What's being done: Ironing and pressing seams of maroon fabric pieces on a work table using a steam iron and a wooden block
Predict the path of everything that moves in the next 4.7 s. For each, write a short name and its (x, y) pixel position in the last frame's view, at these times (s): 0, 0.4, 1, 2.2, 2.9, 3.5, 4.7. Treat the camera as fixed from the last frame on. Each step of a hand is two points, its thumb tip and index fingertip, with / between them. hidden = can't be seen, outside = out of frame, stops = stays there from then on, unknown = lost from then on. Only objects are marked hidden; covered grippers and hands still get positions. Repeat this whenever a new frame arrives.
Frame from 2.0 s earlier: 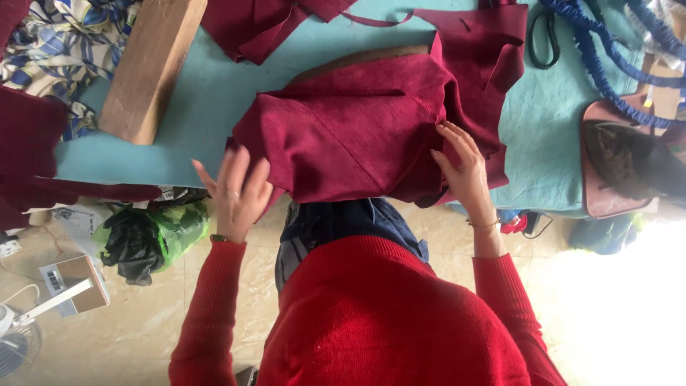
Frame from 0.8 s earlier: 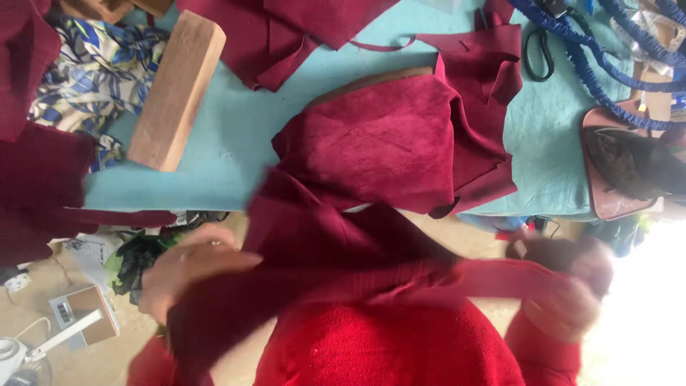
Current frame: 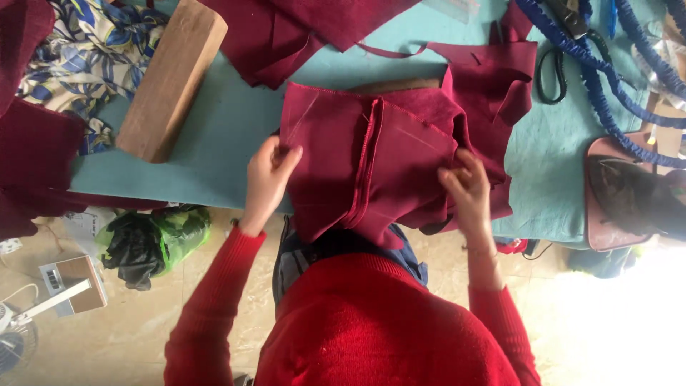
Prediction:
maroon sewn garment piece: (364, 161) (361, 162) (373, 172) (376, 178) (372, 180) (364, 180) (357, 191)
steam iron with red handle: (641, 198) (641, 198) (641, 198) (641, 198) (660, 199) (517, 189) (444, 160)
left hand: (300, 150)/(291, 148) (292, 155)/(276, 148) (371, 133)/(366, 113) (401, 214)/(415, 154) (395, 217)/(412, 153) (396, 214)/(410, 153) (367, 170)/(357, 148)
right hand: (444, 171)/(459, 153) (431, 179)/(441, 172) (437, 166)/(445, 163) (444, 189)/(436, 173) (660, 193)/(676, 175) (526, 197)/(536, 174) (428, 161)/(444, 131)

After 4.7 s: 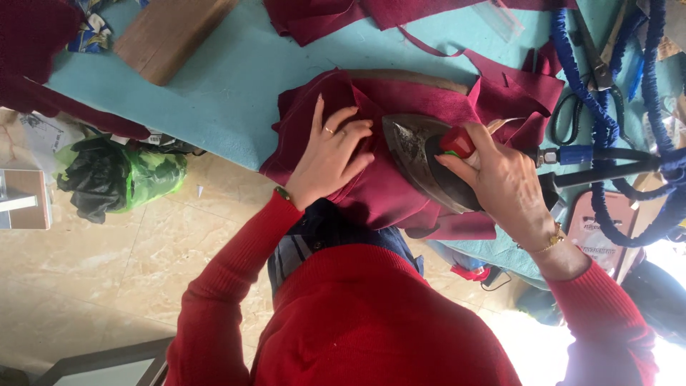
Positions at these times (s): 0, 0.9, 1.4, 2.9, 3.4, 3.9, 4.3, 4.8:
maroon sewn garment piece: (359, 172) (346, 160) (341, 158) (369, 164) (351, 164) (346, 164) (357, 169) (364, 158)
steam iron with red handle: (456, 163) (455, 169) (425, 147) (489, 206) (411, 123) (386, 111) (431, 147) (478, 215)
left hand: (375, 153)/(372, 128) (323, 88)/(323, 97) (308, 94)/(327, 95) (350, 109)/(330, 100) (319, 116)/(321, 102) (298, 107)/(303, 92) (333, 129)/(339, 120) (368, 159)/(375, 126)
right hand: (440, 160)/(465, 134) (453, 163)/(473, 142) (420, 136)/(442, 112) (490, 215)/(510, 180) (393, 103)/(422, 82) (355, 90)/(382, 65) (414, 140)/(445, 118) (470, 222)/(495, 197)

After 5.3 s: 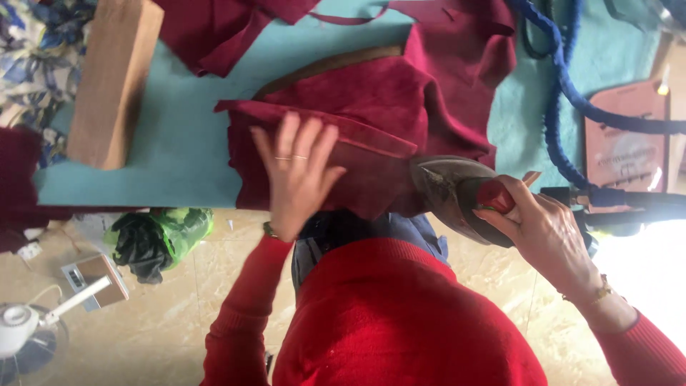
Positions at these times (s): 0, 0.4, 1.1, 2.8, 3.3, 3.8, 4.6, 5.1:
maroon sewn garment piece: (327, 161) (325, 164) (321, 161) (308, 160) (307, 165) (362, 165) (345, 176) (355, 176)
steam iron with red handle: (488, 202) (504, 206) (467, 174) (647, 166) (647, 166) (647, 166) (647, 166) (643, 162)
left hand: (349, 170)/(338, 130) (397, 187)/(400, 148) (381, 185)/(379, 156) (255, 182)/(226, 171) (231, 136)/(224, 136) (291, 146)/(279, 139) (333, 149)/(320, 120) (357, 164)/(328, 120)
right hand: (482, 216)/(499, 183) (493, 217)/(509, 188) (457, 181)/(478, 153) (468, 133)/(466, 127) (395, 154)/(402, 147) (466, 164)/(472, 158) (482, 160)/(491, 143) (640, 151)/(678, 125)

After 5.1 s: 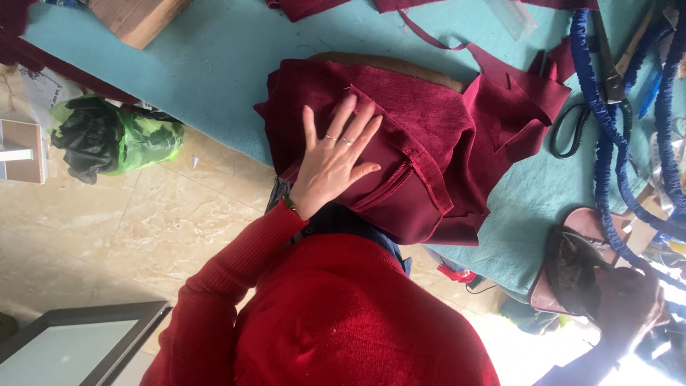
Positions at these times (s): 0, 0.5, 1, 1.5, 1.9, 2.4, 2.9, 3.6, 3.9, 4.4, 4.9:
maroon sewn garment piece: (375, 177) (377, 175) (373, 172) (362, 168) (354, 171) (348, 166) (357, 161) (357, 161) (357, 161) (350, 161) (359, 172)
steam iron with red handle: (600, 279) (579, 277) (464, 178) (444, 160) (422, 143) (420, 140) (378, 103) (439, 190) (455, 221) (450, 201) (436, 166)
left hand: (382, 167)/(381, 115) (384, 176)/(399, 133) (381, 166)/(374, 118) (351, 130)/(347, 116) (352, 137)/(345, 121) (336, 122)/(337, 102) (200, 36)/(193, 15) outside (364, 101)/(366, 37) (383, 114)/(389, 44) outside
right hand: (598, 270)/(633, 263) (582, 268)/(600, 253) (462, 183)/(491, 167) (441, 166)/(473, 143) (423, 143)/(456, 122) (421, 141)/(454, 116) (368, 97)/(405, 82) (432, 202)/(466, 187) (443, 234)/(474, 221) (433, 208)/(469, 191) (423, 165)/(462, 165)

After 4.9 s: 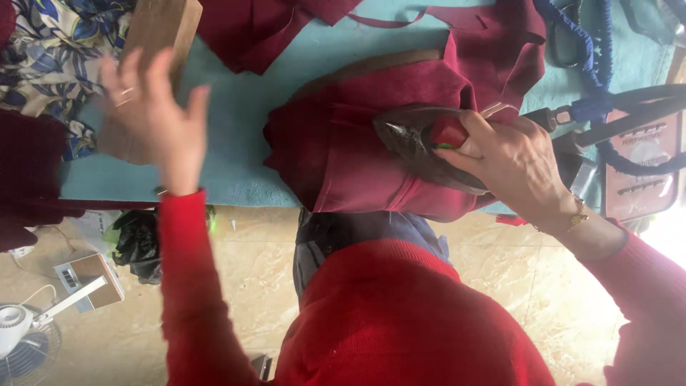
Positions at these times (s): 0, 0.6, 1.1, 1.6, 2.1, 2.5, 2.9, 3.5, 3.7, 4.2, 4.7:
maroon sewn garment piece: (370, 172) (370, 172) (370, 172) (370, 172) (370, 172) (370, 172) (370, 172) (384, 164) (378, 166) (446, 214) (277, 47)
steam iron with red handle: (450, 145) (409, 112) (396, 122) (478, 189) (649, 182) (668, 162) (676, 162) stops
wooden block: (152, 70) (155, 62) (156, 61) (156, 58) (168, 59) (367, 130) (362, 119) (185, 77) (195, 35) stops
left hand: (209, 83)/(171, 56) (158, 100)/(108, 83) (160, 101)/(110, 84) (173, 103)/(114, 89) (200, 85)/(139, 51) (377, 160)/(398, 103) (374, 151)/(393, 90) (215, 80)/(160, 41) (268, 124)/(245, 93) (313, 246)/(325, 230) (92, 206)/(83, 168)
right hand: (437, 147)/(474, 131) (386, 106)/(422, 79) (376, 124)/(408, 105) (476, 214)/(495, 180) (642, 180)/(654, 168) (670, 170)/outside (609, 155)/(646, 109) (368, 126)/(371, 109) (362, 132)/(368, 124) (636, 163)/(604, 161) (643, 17)/outside

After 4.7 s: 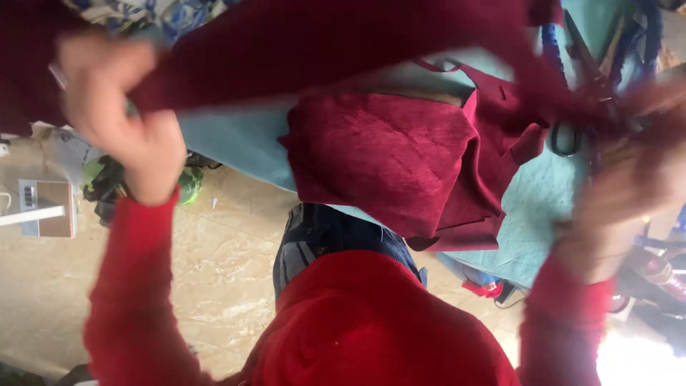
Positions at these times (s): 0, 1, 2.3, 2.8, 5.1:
maroon sewn garment piece: (332, 43) (309, 101) (338, 122) (342, 128) outside
left hand: (137, 91)/(148, 55) (468, 151)/(457, 142) (442, 228)/(468, 191) (439, 241)/(451, 241) (21, 57)/outside
right hand: (629, 120)/(665, 109) (430, 205)/(433, 207) (464, 262)/(482, 247) (680, 314)/outside outside

